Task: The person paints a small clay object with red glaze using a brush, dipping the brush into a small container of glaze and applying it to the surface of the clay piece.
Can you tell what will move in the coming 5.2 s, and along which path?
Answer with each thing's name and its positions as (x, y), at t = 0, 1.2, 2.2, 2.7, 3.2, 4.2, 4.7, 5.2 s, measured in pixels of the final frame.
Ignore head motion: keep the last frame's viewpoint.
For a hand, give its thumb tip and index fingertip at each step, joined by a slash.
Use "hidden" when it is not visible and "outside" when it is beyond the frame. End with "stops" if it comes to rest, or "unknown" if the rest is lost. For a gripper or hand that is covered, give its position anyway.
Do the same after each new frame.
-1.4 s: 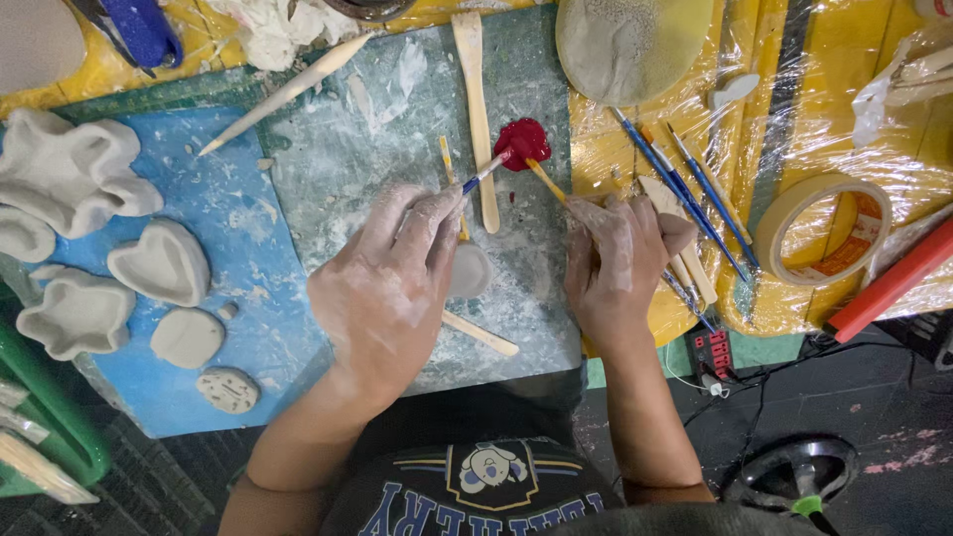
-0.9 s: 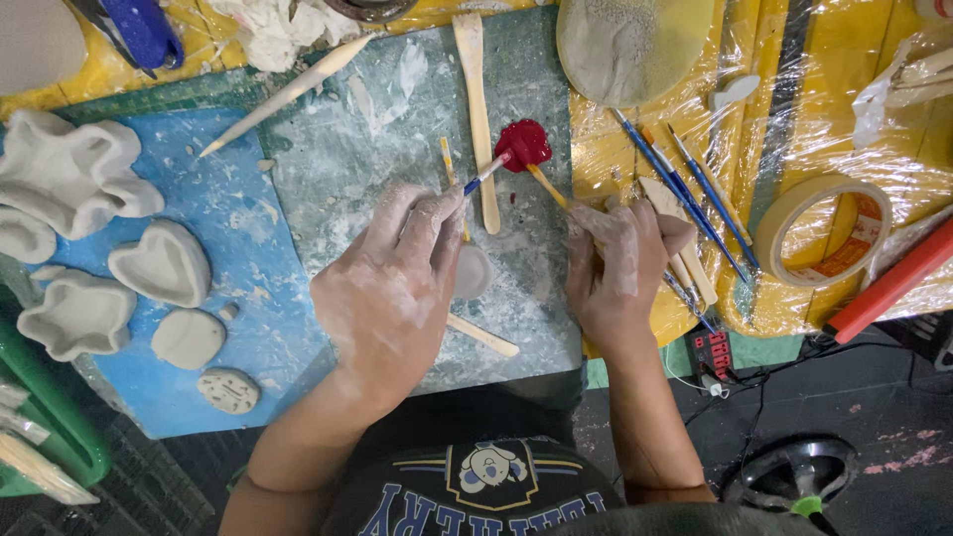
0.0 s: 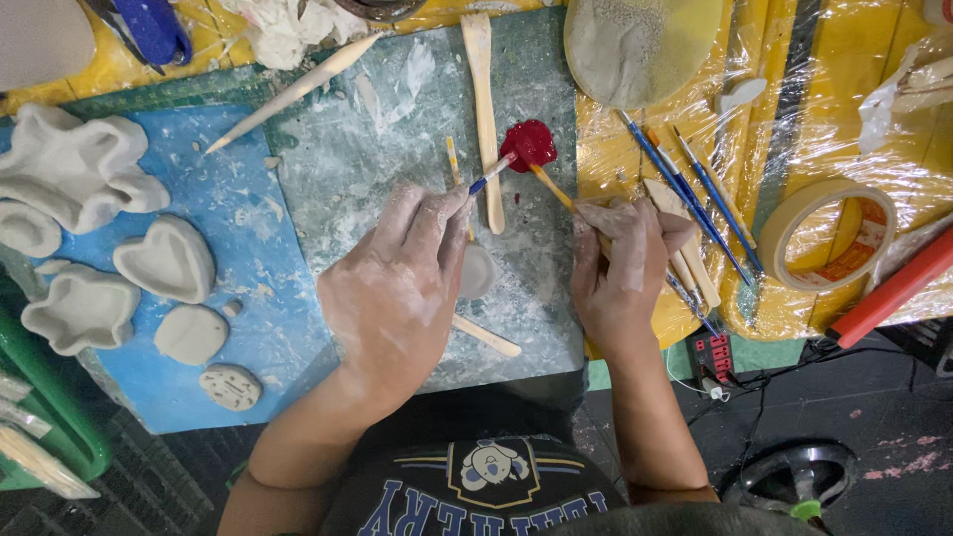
blue-handled paintbrush with red tip: (476, 186) (476, 187) (475, 185) (476, 221) (465, 242) (670, 497) (637, 502) (635, 482)
thin yellow brush with red tip: (570, 204) (575, 207) (576, 204) (594, 211) (589, 205) (588, 225) stops
left hand: (463, 221)/(456, 199) (459, 213)/(453, 189) (458, 214)/(454, 187) (450, 243)/(447, 219) (451, 278)/(464, 259) (558, 414)/(505, 351) (551, 407)/(495, 364) (529, 400)/(479, 356)
right hand: (586, 228)/(585, 217) (586, 218)/(587, 215) (593, 216)/(593, 215) (606, 224)/(609, 216) (583, 200)/(594, 192) outside/(755, 521) outside/(719, 520) outside/(716, 501)

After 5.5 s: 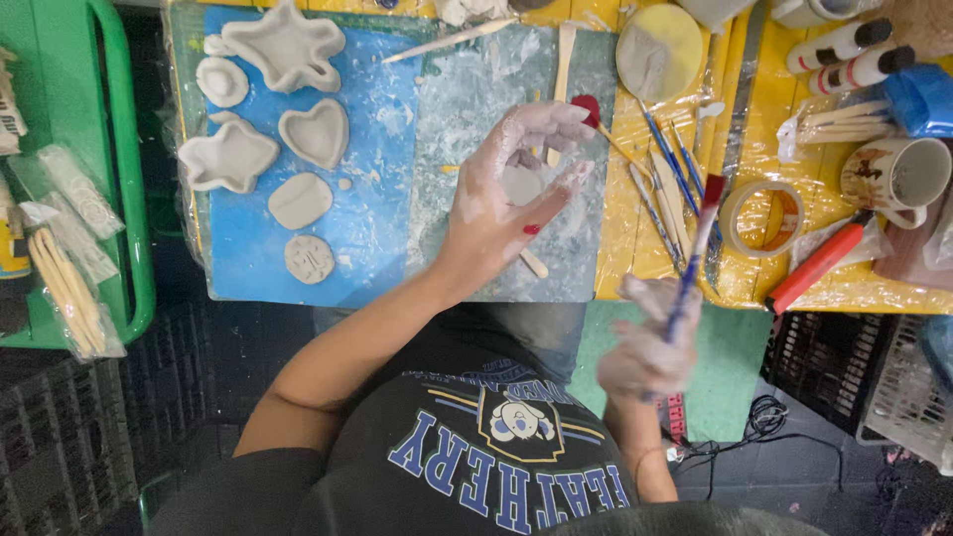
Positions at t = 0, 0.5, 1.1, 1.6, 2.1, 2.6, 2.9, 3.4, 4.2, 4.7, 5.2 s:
blue-handled paintbrush with red tip: (685, 286) (544, 244) (565, 221) (685, 268) (640, 240) (642, 241) (586, 98) outside outside outside outside
flat oval clay piece with bumps: (520, 186) (520, 186) (520, 186) (520, 186) (520, 194) (528, 191) (433, 110) (420, 26) outside outside outside
crumpled white tissue: (472, 9) (472, 9) (472, 9) (472, 9) (472, 9) (472, 9) (472, 9) outside outside outside outside
left hand: (586, 180)/(577, 119) (558, 174)/(546, 96) (540, 172)/(531, 107) (525, 176)/(521, 120) (520, 230)/(532, 164) (530, 222)/(534, 152) (467, 144)/(449, 78) (449, 40)/(404, 8) outside outside outside
right hand: (704, 375)/(649, 340) (499, 312)/(511, 266) (510, 282)/(523, 269) (593, 269)/(619, 290) (581, 254)/(591, 264) (585, 253)/(595, 263) (549, 125)/(560, 125) outside (443, 36)/(465, 50) (441, 38)/(470, 35) (445, 2)/(478, 4)

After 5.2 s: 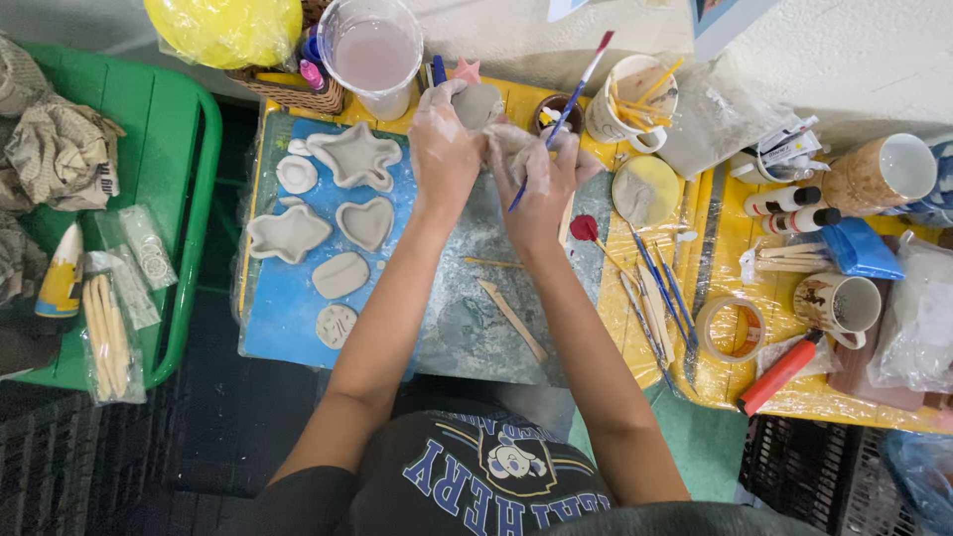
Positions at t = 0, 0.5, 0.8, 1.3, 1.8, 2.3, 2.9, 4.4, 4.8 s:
blue-handled paintbrush with red tip: (561, 121) (582, 121) (585, 119) (613, 178) (854, 161) (856, 186) (889, 211) (890, 238) (868, 230)
flat oval clay piece with bumps: (476, 106) (476, 108) (469, 102) (477, 141) (570, 51) (623, 38) (654, 64) (749, 144) (714, 136)
crumpled white tissue: (506, 144) (510, 143) (503, 151) (478, 104) stops
left hand: (500, 114)/(461, 84) (500, 114)/(462, 89) (494, 108)/(463, 79) (446, 119)/(496, 119) (501, 26)/outside (568, 101)/outside (616, 173)/outside (679, 193)/(764, 60) (707, 198)/(716, 77)
right hand: (496, 150)/(520, 154) (509, 149)/(531, 147) (510, 152)/(537, 144) (539, 168)/(557, 144) (757, 47)/(794, 9) (829, 101)/(840, 75) (904, 170)/(890, 143) (773, 162)/(864, 191) (777, 140)/(845, 173)

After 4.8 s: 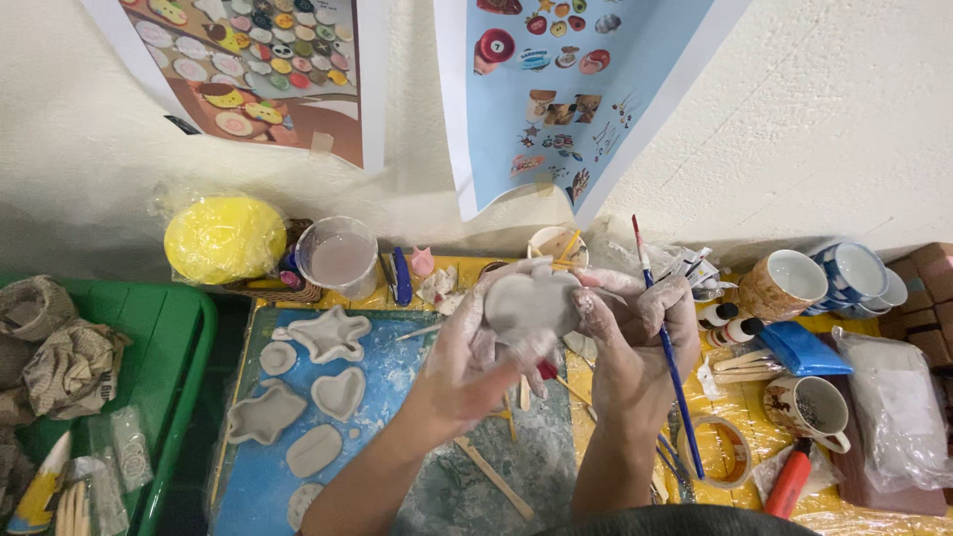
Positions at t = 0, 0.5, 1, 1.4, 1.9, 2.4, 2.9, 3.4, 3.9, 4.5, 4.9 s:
blue-handled paintbrush with red tip: (667, 347) (751, 368) (697, 366) (683, 375) (630, 384) (645, 374) (636, 361) (655, 362) (628, 386) (625, 388) (657, 393)
flat oval clay piece with bumps: (532, 305) (531, 320) (507, 336) (490, 337) (495, 335) (486, 344) (486, 345) (484, 348) (481, 341) (478, 346) (478, 349)
left hand: (540, 343)/(533, 270) (529, 340)/(527, 306) (488, 335)/(514, 314) (490, 305)/(531, 305) (425, 272)/(498, 272) (405, 288)/(515, 302) (411, 281)/(520, 319) (411, 287)/(519, 322) (406, 286)/(513, 313) (406, 291)/(511, 321) (396, 283)/(507, 322)
right hand: (591, 298)/(639, 312) (798, 389)/(719, 322) (728, 363)/(665, 339) (677, 378)/(658, 358) (581, 389)/(593, 374) (575, 387)/(586, 363) (563, 358)/(585, 343) (603, 345)/(621, 340) (557, 376)/(588, 364) (545, 372)/(571, 360) (588, 360)/(628, 350)

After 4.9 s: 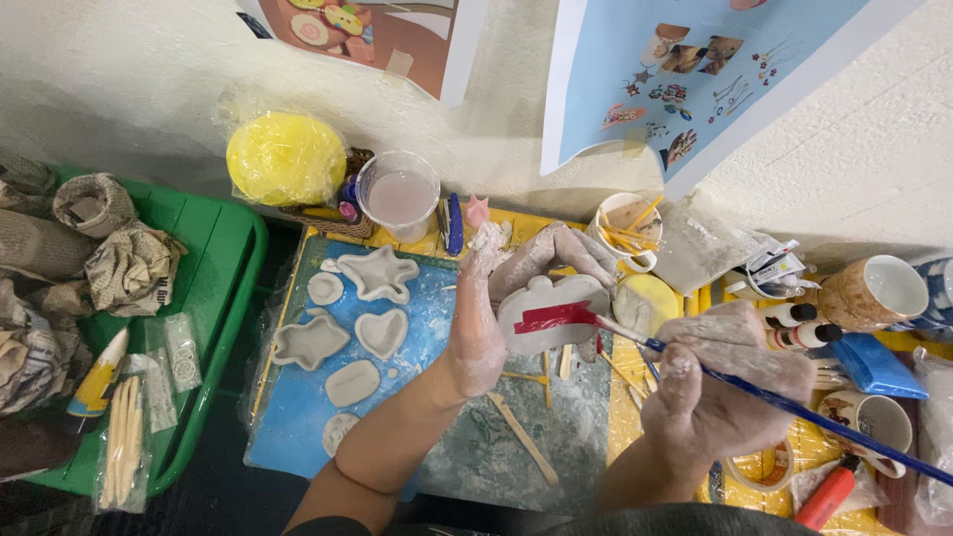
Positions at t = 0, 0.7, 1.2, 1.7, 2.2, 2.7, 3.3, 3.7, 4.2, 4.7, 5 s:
blue-handled paintbrush with red tip: (762, 396) (717, 371) (784, 372) (765, 372) (751, 366) (713, 352) (664, 408) (613, 414) (818, 449) (693, 345) (674, 351)
flat oval clay piece with bumps: (552, 314) (553, 312) (551, 304) (551, 303) (554, 300) (558, 300) (552, 296) (548, 293) (535, 285) (558, 280) (565, 285)
left hand: (468, 226)/(588, 287) (479, 234)/(581, 290) (463, 227)/(582, 284) (464, 235)/(581, 278) (473, 225)/(584, 285) (487, 228)/(591, 272) (488, 236)/(581, 256) (481, 235)/(569, 247) (462, 223)/(558, 248) (475, 216)/(578, 255) (486, 215)/(587, 258)
right hand: (680, 344)/(730, 339) (635, 344)/(670, 342) (735, 332)/(764, 342) (677, 324)/(711, 328) (651, 317)/(683, 318) (633, 327)/(656, 325) (650, 363)/(666, 372) (583, 362)/(608, 368) (820, 440)/(793, 414) (655, 330)/(656, 344) (644, 339)/(644, 351)

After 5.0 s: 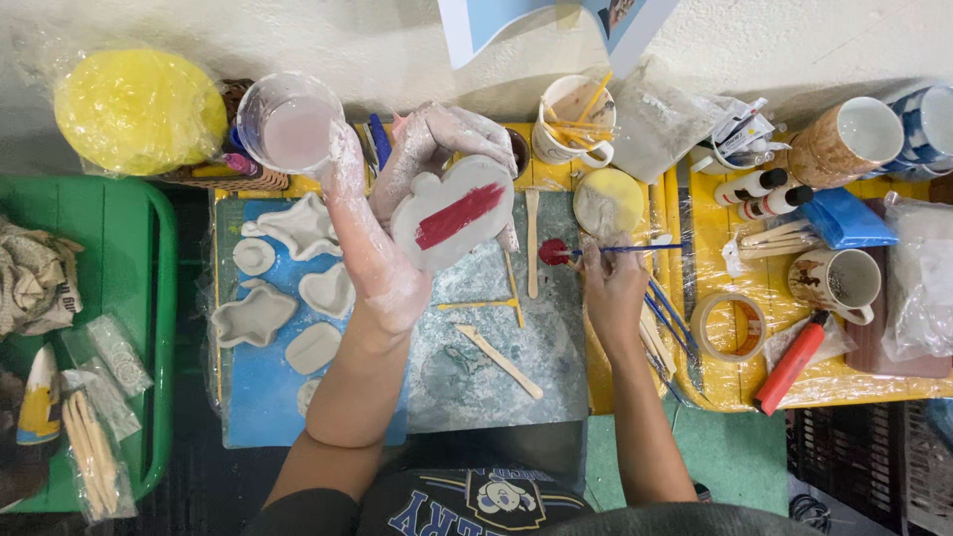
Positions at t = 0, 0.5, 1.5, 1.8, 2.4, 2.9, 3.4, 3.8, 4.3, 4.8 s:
blue-handled paintbrush with red tip: (622, 249) (714, 295) (698, 286) (718, 309) (684, 318) (711, 330) (701, 327) (584, 317) (520, 302) (513, 319)
flat oval clay piece with bumps: (454, 213) (473, 216) (481, 247) (475, 245) (479, 243) (477, 240) (469, 235) (438, 222) (427, 226) (428, 227)
left hand: (320, 141)/(480, 173) (355, 116)/(496, 177) (376, 155)/(524, 206) (361, 157)/(522, 204) (373, 150)/(520, 208) (363, 153)/(513, 198) (356, 165)/(500, 198) (323, 176)/(475, 170) (298, 174)/(451, 173) (282, 139)/(456, 192)
right hand: (591, 242)/(593, 254) (705, 275)/(699, 278) (655, 260)/(725, 213) (682, 272)/(706, 262) (625, 300)/(651, 287) (670, 304)/(728, 278) (701, 286)/(746, 270) (609, 335)/(600, 281) (511, 315)/(523, 287) (526, 367)/(544, 323)

